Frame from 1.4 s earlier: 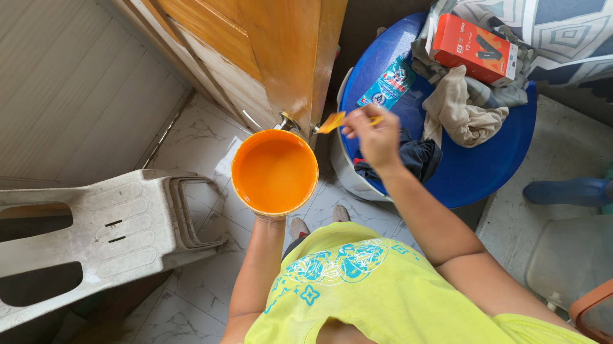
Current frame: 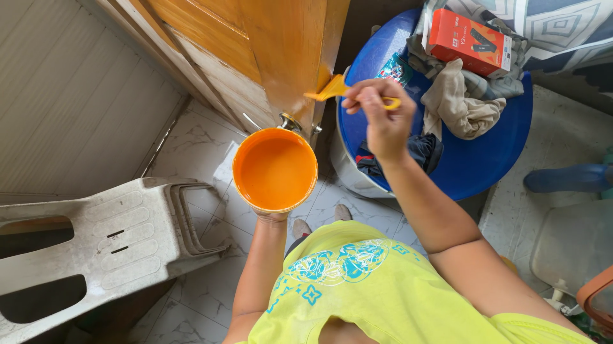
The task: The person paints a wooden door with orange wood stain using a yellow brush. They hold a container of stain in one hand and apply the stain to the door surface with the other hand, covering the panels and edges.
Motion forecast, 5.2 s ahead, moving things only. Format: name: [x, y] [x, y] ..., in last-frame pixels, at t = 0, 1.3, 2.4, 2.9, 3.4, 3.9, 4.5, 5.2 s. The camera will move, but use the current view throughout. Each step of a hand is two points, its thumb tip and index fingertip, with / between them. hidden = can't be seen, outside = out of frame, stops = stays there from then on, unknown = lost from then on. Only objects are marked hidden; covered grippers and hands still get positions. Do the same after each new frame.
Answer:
round tub of orange stain: [275, 171] [245, 173] [250, 173] [254, 178] [263, 185] [263, 186] [248, 179] [211, 189]
yellow paintbrush: [349, 93] [327, 117] [364, 106] [351, 106] [353, 103] [338, 103] [299, 130] [283, 163]
left hand: [241, 167]/[269, 142] [219, 167]/[249, 147] [222, 171]/[251, 151] [224, 175]/[255, 152] [227, 182]/[259, 156] [233, 189]/[257, 160] [216, 167]/[244, 149] [185, 176]/[218, 165]
right hand: [368, 93]/[358, 99] [323, 150]/[312, 140] [382, 121]/[383, 119] [371, 120]/[369, 116] [373, 119]/[370, 117] [358, 113]/[354, 113] [290, 162]/[282, 152] [275, 181]/[267, 174]

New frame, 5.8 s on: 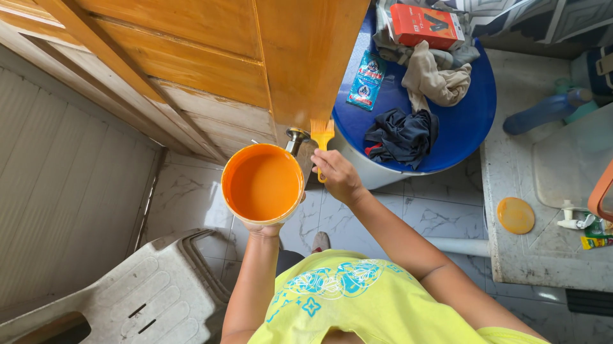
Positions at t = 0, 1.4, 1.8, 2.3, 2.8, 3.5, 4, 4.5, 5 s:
round tub of orange stain: [262, 184] [197, 154] [193, 159] [191, 158] [199, 157] [205, 161] [210, 164] [203, 164] [199, 166]
yellow paintbrush: [323, 147] [264, 138] [253, 148] [252, 148] [270, 153] [290, 130] [297, 147] [281, 142] [289, 168]
left hand: [233, 184]/[260, 161] [172, 147]/[198, 134] [167, 148]/[198, 135] [166, 151]/[196, 137] [171, 150]/[203, 135] [177, 157]/[209, 142] [182, 156]/[217, 143] [180, 155]/[213, 142] [175, 159]/[210, 146]
right hand: [316, 168]/[312, 157] [253, 166]/[247, 154] [246, 172]/[240, 160] [246, 171]/[239, 158] [258, 178]/[257, 164] [271, 162]/[273, 148] [277, 175]/[278, 163] [266, 172]/[264, 160] [278, 190]/[276, 178]

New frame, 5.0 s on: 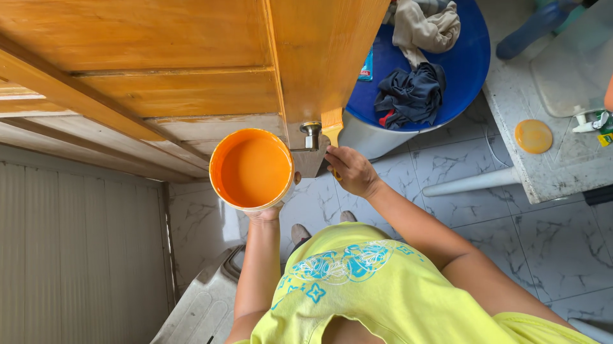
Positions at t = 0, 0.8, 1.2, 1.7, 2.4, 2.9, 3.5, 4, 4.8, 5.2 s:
round tub of orange stain: [251, 170] [253, 172] [247, 177] [237, 181] [247, 174] [251, 175] [237, 181] [240, 177] [264, 178] [278, 183]
yellow paintbrush: [334, 140] [337, 144] [321, 133] [297, 146] [343, 130] [328, 133] [300, 143] [322, 137] [367, 144] [370, 142]
left hand: [225, 173]/[254, 146] [228, 172]/[255, 148] [224, 178]/[251, 156] [217, 179]/[244, 157] [224, 171]/[251, 151] [229, 174]/[255, 154] [224, 176]/[250, 158] [226, 174]/[251, 156] [250, 169]/[279, 156] unknown
right hand: [332, 168]/[327, 155] [334, 159]/[334, 150] [318, 148]/[315, 139] [296, 165]/[292, 159] [348, 135]/[347, 134] [326, 138]/[328, 135] [293, 162]/[294, 157] [317, 148]/[317, 143] [378, 151]/[380, 150] [383, 148]/[383, 146]

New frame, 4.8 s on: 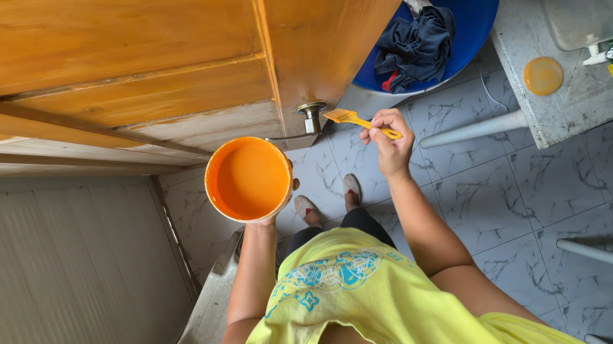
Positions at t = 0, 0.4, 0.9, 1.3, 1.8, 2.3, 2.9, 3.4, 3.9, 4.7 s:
round tub of orange stain: [249, 180] [266, 182] [286, 186] [301, 188] [302, 192] [292, 189] [282, 185] [284, 184] [280, 186] [287, 174]
yellow paintbrush: [360, 122] [363, 116] [370, 104] [378, 112] [373, 123] [357, 108] [344, 113] [355, 108] [344, 118] [347, 146]
right hand: [373, 130]/[375, 128] [378, 121]/[377, 119] [386, 107]/[385, 102] [393, 128]/[388, 123] [379, 139]/[374, 131] [365, 118]/[365, 109] [354, 126]/[353, 114] [362, 125]/[363, 109] [354, 138]/[351, 120] [375, 169]/[374, 160]

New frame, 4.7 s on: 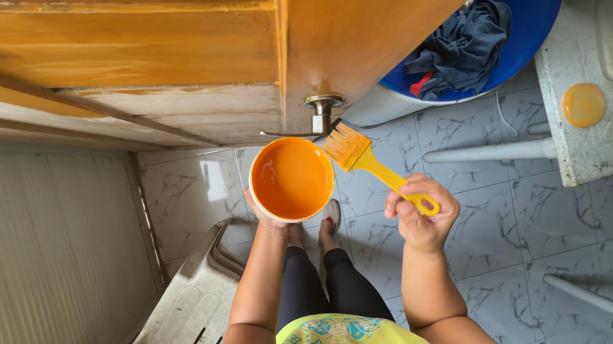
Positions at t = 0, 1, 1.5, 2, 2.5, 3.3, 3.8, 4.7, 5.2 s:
round tub of orange stain: [291, 180] [244, 204] [213, 210] [205, 206] [188, 189] [175, 171] [165, 177] stops
yellow paintbrush: [374, 167] [236, 251] [222, 224] [196, 225] [143, 206] [113, 175] [106, 184] [142, 163] [124, 172]
left hand: [247, 186]/[275, 158] [205, 224]/[222, 195] [177, 236]/[190, 203] [169, 235]/[181, 201] [157, 214]/[167, 182] [146, 192]/[164, 166] [135, 195]/[153, 168] [131, 193]/[151, 168] [130, 192]/[151, 164]
right hand: [403, 202]/[403, 189] [257, 289]/[247, 279] [256, 234]/[249, 219] [230, 245]/[225, 224] [168, 217]/[159, 208] [134, 191]/[122, 182] [128, 197]/[113, 188] [158, 181]/[149, 176] [135, 192]/[129, 186]

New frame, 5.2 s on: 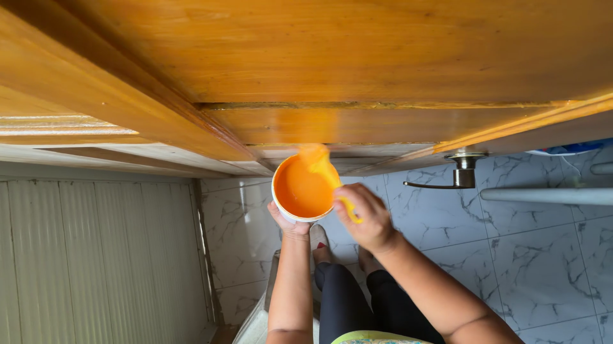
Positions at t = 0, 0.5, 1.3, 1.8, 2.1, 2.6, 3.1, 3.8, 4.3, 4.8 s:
round tub of orange stain: [306, 188] [311, 188] [326, 189] [324, 187] [325, 188] [328, 191] [321, 192] [301, 195] stops
yellow paintbrush: [331, 178] [354, 179] [426, 172] [419, 182] [379, 173] [366, 202] [362, 202] [324, 187] [365, 196] [401, 186]
left hand: [274, 200]/[290, 174] [279, 198]/[296, 174] [292, 195]/[312, 172] [290, 192]/[310, 170] [291, 192]/[311, 171] [293, 193]/[313, 172] [285, 196]/[305, 175] [269, 206]/[286, 180] stops
right hand: [337, 199]/[341, 192] [363, 199]/[367, 194] [434, 187]/[435, 184] [432, 199]/[432, 196] [391, 191]/[393, 187] [380, 218]/[382, 208] [370, 209]/[371, 203] [341, 214]/[341, 207] [375, 220]/[374, 217] [405, 208]/[403, 203]

